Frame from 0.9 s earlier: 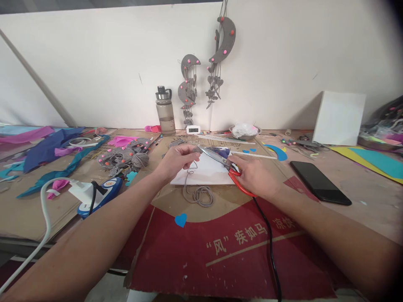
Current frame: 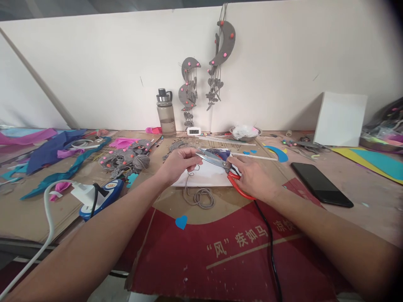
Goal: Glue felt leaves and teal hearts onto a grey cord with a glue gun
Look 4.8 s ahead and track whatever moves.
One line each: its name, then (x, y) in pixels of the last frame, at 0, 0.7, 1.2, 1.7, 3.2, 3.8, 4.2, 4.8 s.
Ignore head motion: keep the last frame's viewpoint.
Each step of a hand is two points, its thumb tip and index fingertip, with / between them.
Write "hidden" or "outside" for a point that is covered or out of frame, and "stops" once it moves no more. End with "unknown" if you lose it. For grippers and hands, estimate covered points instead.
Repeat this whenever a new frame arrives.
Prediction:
grey felt leaf on grey cord: (199, 155) (198, 156) (199, 152) (198, 154) (192, 147) (187, 146) (191, 147) (194, 150)
left hand: (203, 159)/(202, 159) (203, 159)/(201, 164) (202, 155)/(201, 156) (202, 154)/(200, 154) (196, 149)/(192, 151) (186, 146)/(189, 144) (196, 152)/(194, 145) (198, 152)/(196, 148)
right hand: (230, 173)/(226, 162) (231, 173)/(228, 163) (233, 169)/(228, 158) (231, 174)/(228, 161) (231, 172)/(227, 164) (232, 176)/(230, 172) (233, 179)/(230, 174) (232, 173)/(227, 158)

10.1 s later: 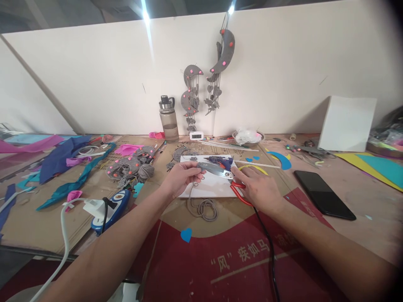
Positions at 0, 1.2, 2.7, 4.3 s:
red and yellow scissors: (229, 175) (230, 178) (243, 171) (287, 180)
grey felt leaf on grey cord: (201, 169) (195, 164) (182, 161) (185, 159)
left hand: (203, 170)/(199, 168) (199, 166)/(195, 166) (188, 159)/(187, 169) (185, 159)/(184, 159)
right hand: (239, 181)/(232, 171) (233, 185)/(230, 175) (251, 174)/(243, 159) (290, 185)/(286, 179)

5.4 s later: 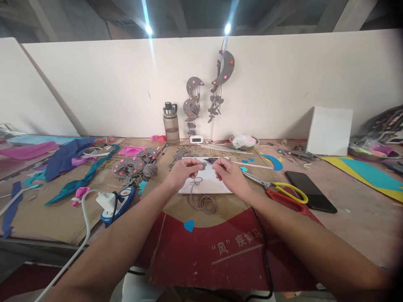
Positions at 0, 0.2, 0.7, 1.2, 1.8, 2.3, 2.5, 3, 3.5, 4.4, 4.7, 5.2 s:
red and yellow scissors: (268, 185) (268, 185) (268, 185) (268, 185) (268, 185) (268, 185) (268, 185) (268, 185) (268, 185) (268, 185) (268, 185) (278, 190)
grey felt leaf on grey cord: (202, 166) (200, 164) (209, 169) (209, 171) (210, 174) (209, 171) (209, 170) (210, 173) (209, 172) (201, 167) (198, 166) (195, 166)
left hand: (205, 167)/(202, 167) (203, 165)/(200, 165) (211, 174)/(208, 170) (212, 176)/(210, 173) (211, 178)/(211, 176) (210, 175)/(210, 169) (209, 174)/(208, 169) (212, 177)/(213, 176) (210, 174)/(207, 172) (203, 167)/(199, 166) (200, 166)/(196, 166) (199, 167)/(195, 166)
right hand: (214, 164)/(216, 171) (208, 188)/(221, 202) (214, 172)/(210, 171) (220, 170)/(217, 170) (218, 173)/(216, 174) (216, 169)/(212, 169) (216, 168)/(215, 172) (213, 176)/(211, 177) (218, 168)/(216, 170) (238, 152)/(234, 152) (271, 179)/(272, 181) (296, 200)/(279, 185)

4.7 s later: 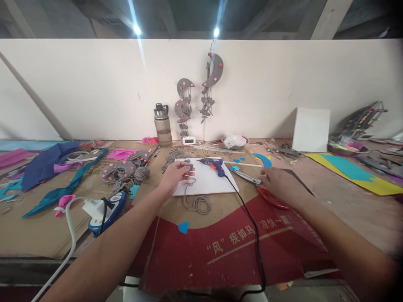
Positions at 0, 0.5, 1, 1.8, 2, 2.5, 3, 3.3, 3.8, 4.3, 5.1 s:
red and yellow scissors: (258, 182) (267, 186) (235, 170) (219, 174) (219, 174) (219, 175) (220, 175) (221, 174) (220, 176) (254, 169) (267, 202)
right hand: (261, 176)/(262, 178) (284, 195)/(268, 181) (236, 177)/(232, 164) (223, 179)/(220, 169) (222, 179)/(219, 169) (225, 179)/(219, 169) (225, 180)/(220, 171) (226, 179)/(222, 170) (226, 181)/(221, 172) (255, 176)/(255, 170) (228, 173)/(226, 173)

